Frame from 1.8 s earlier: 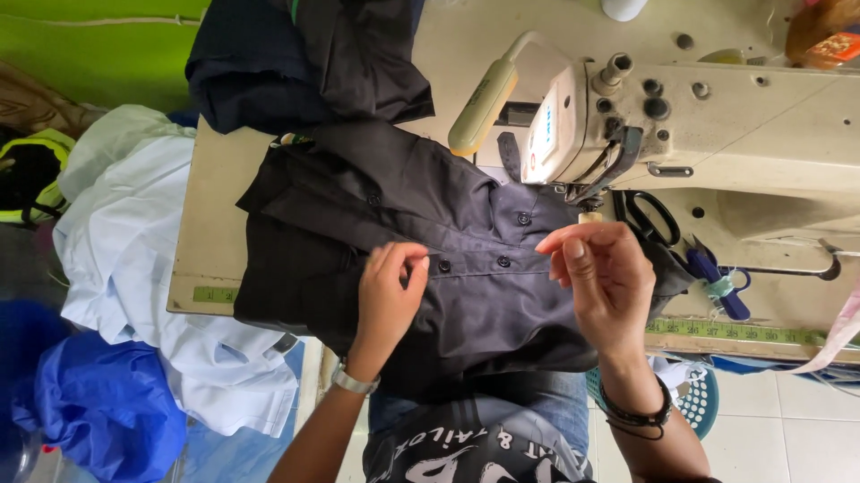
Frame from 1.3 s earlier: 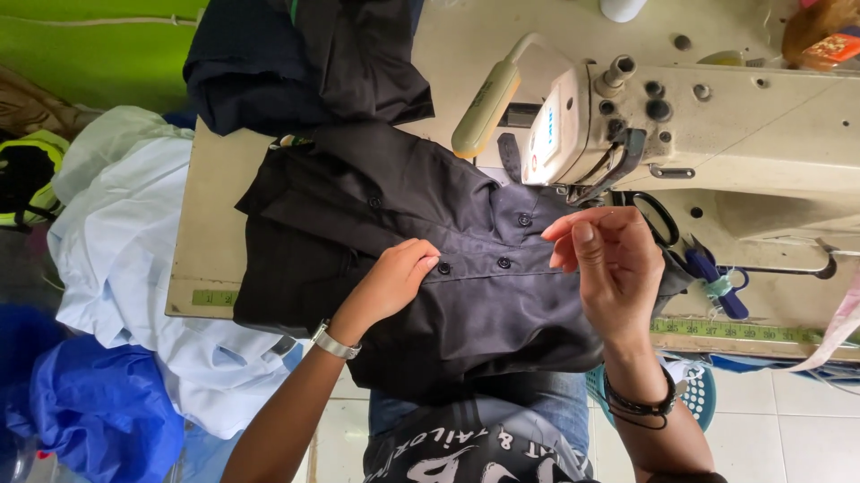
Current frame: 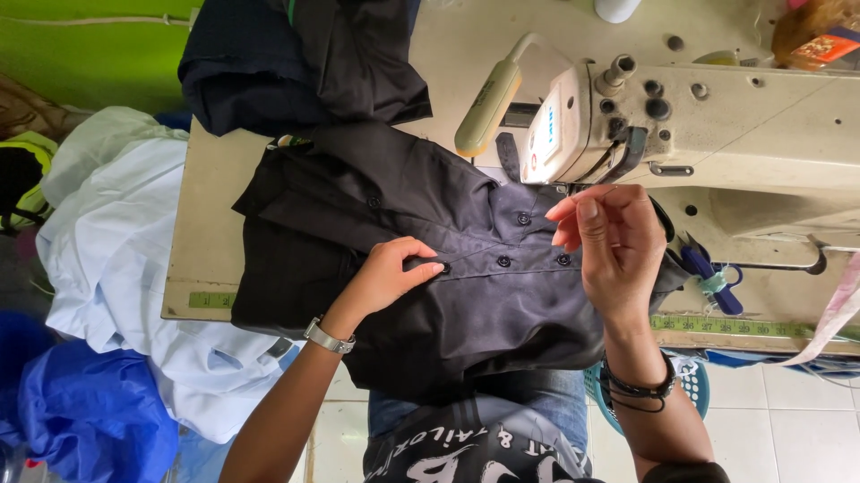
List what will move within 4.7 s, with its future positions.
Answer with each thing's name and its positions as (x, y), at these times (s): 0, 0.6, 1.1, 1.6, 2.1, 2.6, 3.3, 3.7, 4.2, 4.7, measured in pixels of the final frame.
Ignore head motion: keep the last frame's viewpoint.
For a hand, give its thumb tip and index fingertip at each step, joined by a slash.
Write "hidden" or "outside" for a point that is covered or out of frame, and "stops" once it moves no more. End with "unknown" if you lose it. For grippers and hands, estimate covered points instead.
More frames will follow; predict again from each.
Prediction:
sewing needle with thread: (587, 200) (454, 282) (455, 281) (455, 281) (455, 290) (452, 301) (457, 305) (461, 307) (651, 237) (647, 222)
left hand: (439, 268)/(438, 258) (442, 265)/(441, 259) (449, 273)/(447, 269) (445, 273)/(442, 268) (450, 281)/(448, 288) (443, 291)/(451, 291) (445, 290)/(449, 295) (450, 294)/(453, 300) (445, 292)/(446, 287) (459, 293)/(461, 289)
right hand: (588, 197)/(575, 203) (464, 298)/(455, 297) (467, 299)/(456, 303) (465, 299)/(453, 302) (464, 299)/(453, 303) (466, 305)/(453, 304) (460, 305)/(452, 310) (482, 286)/(482, 279) (651, 244)/(623, 244) (651, 228)/(635, 232)

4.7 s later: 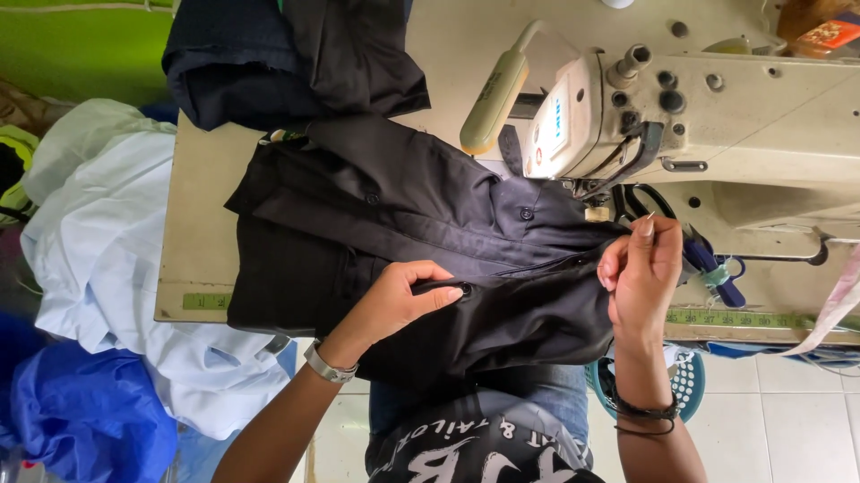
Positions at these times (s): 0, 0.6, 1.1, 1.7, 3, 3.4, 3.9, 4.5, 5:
sewing needle with thread: (650, 217) (499, 278) (481, 289) hidden hidden hidden hidden (481, 306) (491, 287)
left hand: (459, 293)/(461, 289) (464, 303)/(463, 301) (465, 308)/(469, 308) (482, 311)/(483, 314) (486, 320)/(481, 328) (484, 321)/(480, 329) (488, 325)/(485, 333) (485, 292)/(486, 292) (474, 283)/(473, 277)
right hand: (655, 223)/(638, 227) (525, 265)/(511, 275) (497, 280)/(489, 294) (504, 291)/(497, 308) (516, 306)/(496, 315) (515, 310)/(501, 316) (516, 311)/(497, 323) (493, 293)/(483, 294) (507, 279)/(495, 283)

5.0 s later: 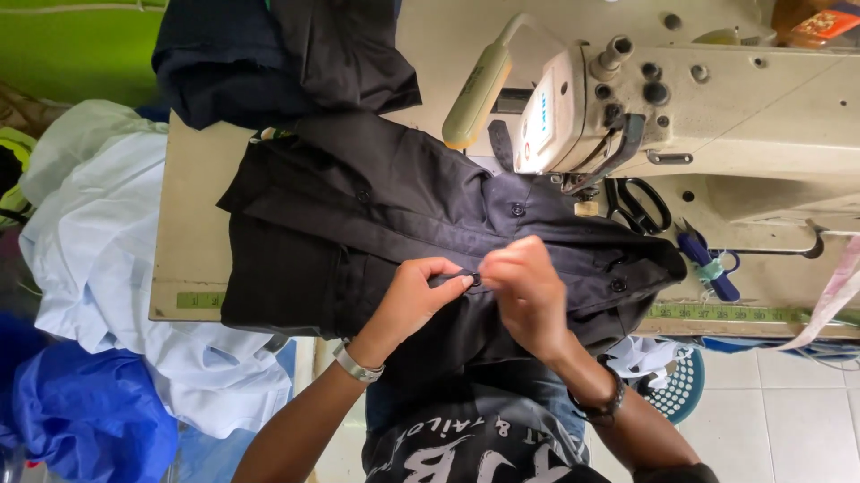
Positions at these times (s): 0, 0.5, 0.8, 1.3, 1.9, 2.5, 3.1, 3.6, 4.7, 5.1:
sewing needle with thread: (481, 279) (580, 310) (466, 306) (465, 306) (465, 315) hidden hidden hidden hidden (483, 320)
left hand: (467, 276)/(466, 270) (448, 278)/(449, 278) (455, 292)/(454, 287) (458, 296)/(455, 295) (450, 302)/(460, 314) (450, 308)/(460, 313) (450, 305)/(460, 310) (460, 310)/(471, 318) (439, 290)/(453, 307) (450, 319)/(455, 329)
right hand: (497, 270)/(486, 274) (566, 310)/(556, 309) (470, 325)/(472, 332) (471, 322)/(472, 331) (466, 317)/(459, 323) (470, 327)/(458, 326) (463, 324)/(460, 322) (467, 276)/(464, 285) (634, 275)/(620, 279) (515, 294)/(498, 299)

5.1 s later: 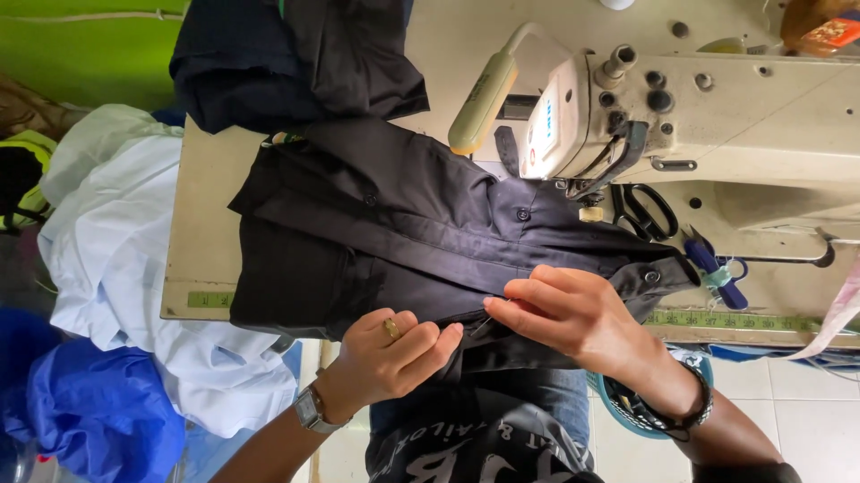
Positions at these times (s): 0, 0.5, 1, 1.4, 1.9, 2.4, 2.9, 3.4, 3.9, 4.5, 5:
sewing needle with thread: (481, 322) (480, 321) (475, 310) (468, 318) (587, 273) (464, 290) (464, 298) hidden hidden (639, 241) (567, 274)
left hand: (448, 321)/(454, 331) (440, 314)/(461, 326) (461, 326)/(471, 319) (466, 307)/(469, 305) (446, 278)/(444, 276) (448, 280)/(447, 282) (456, 292)/(451, 306) (455, 300)/(456, 305) (449, 302)/(462, 311) (463, 326)/(465, 325) (464, 325)/(471, 316)
right hand: (513, 297)/(496, 301) (516, 292)/(495, 299) (494, 297)/(479, 316) (495, 292)/(474, 290) (586, 275)/(566, 275) (477, 305)/(466, 303) (475, 304)/(465, 317) (473, 307)/(467, 320) (487, 326)/(484, 321) (627, 243)/(611, 253) (528, 282)/(516, 286)

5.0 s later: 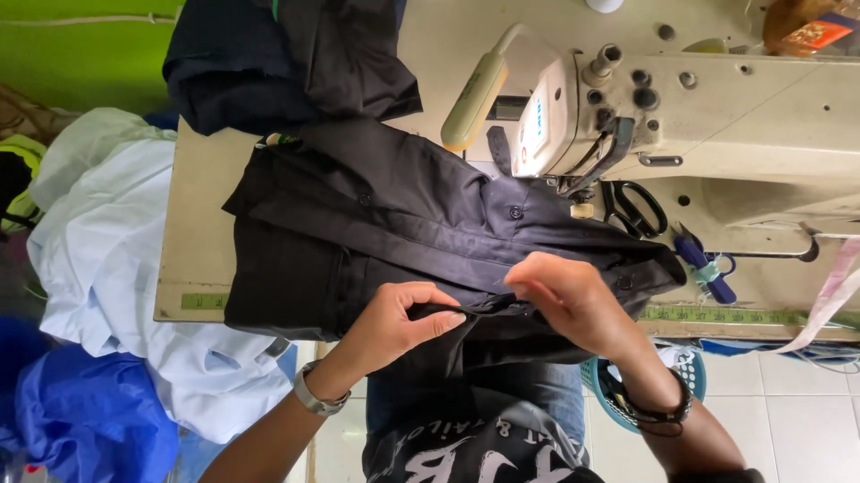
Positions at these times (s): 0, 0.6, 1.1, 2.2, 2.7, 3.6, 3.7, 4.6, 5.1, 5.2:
sewing needle with thread: (559, 269) (497, 301) (495, 326) hidden hidden hidden hidden hidden hidden hidden
left hand: (459, 322)/(466, 313) (451, 308)/(467, 315) (454, 330)/(473, 339) (470, 323)/(479, 320) (473, 317)/(477, 319) (487, 332)/(491, 334) (487, 332)/(491, 335) (489, 328)/(494, 334) (489, 323)/(483, 336) (492, 324)/(486, 336)
right hand: (522, 278)/(509, 282) (526, 293)/(515, 297) (529, 302)/(518, 315) (504, 302)/(493, 311) (512, 302)/(495, 313) (525, 316)/(501, 323) (525, 316)/(502, 324) (515, 334)/(508, 340) (523, 329)/(514, 330) (521, 330)/(512, 332)

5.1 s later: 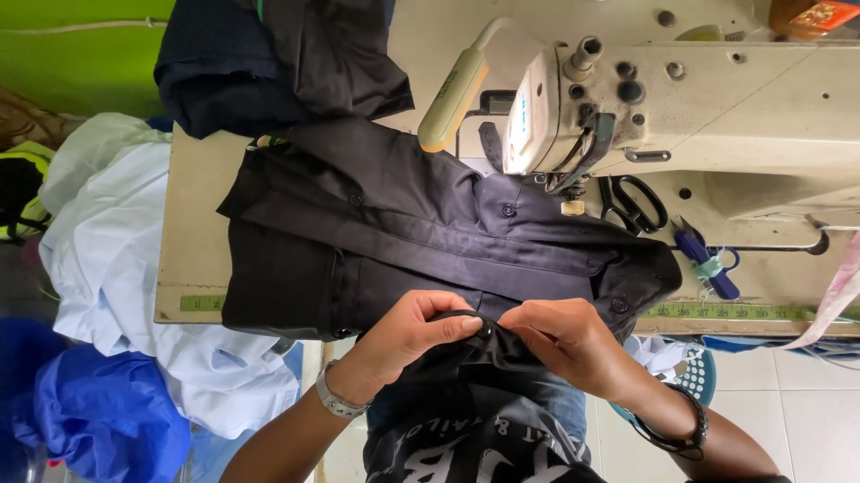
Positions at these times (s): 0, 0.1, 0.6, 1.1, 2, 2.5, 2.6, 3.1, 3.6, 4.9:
sewing needle with thread: hidden hidden (474, 301) (466, 292) (499, 293) (594, 302) (572, 319) (583, 295) (449, 297) (445, 296)
left hand: (480, 322)/(474, 335) (482, 323)/(477, 335) (479, 296)/(477, 299) (468, 282)/(464, 287) (442, 300)/(444, 297) (437, 309)/(447, 319) (443, 318)/(453, 326) (442, 279)/(438, 277) (432, 277)/(437, 279) (433, 291)/(433, 285)
right hand: (514, 328)/(505, 328) (513, 329)/(503, 330) (480, 301)/(478, 302) (475, 287)/(469, 289) (508, 298)/(499, 296) (581, 314)/(575, 313) (562, 326)/(555, 324) (568, 295)/(560, 295) (462, 316)/(453, 318) (457, 310)/(448, 314)

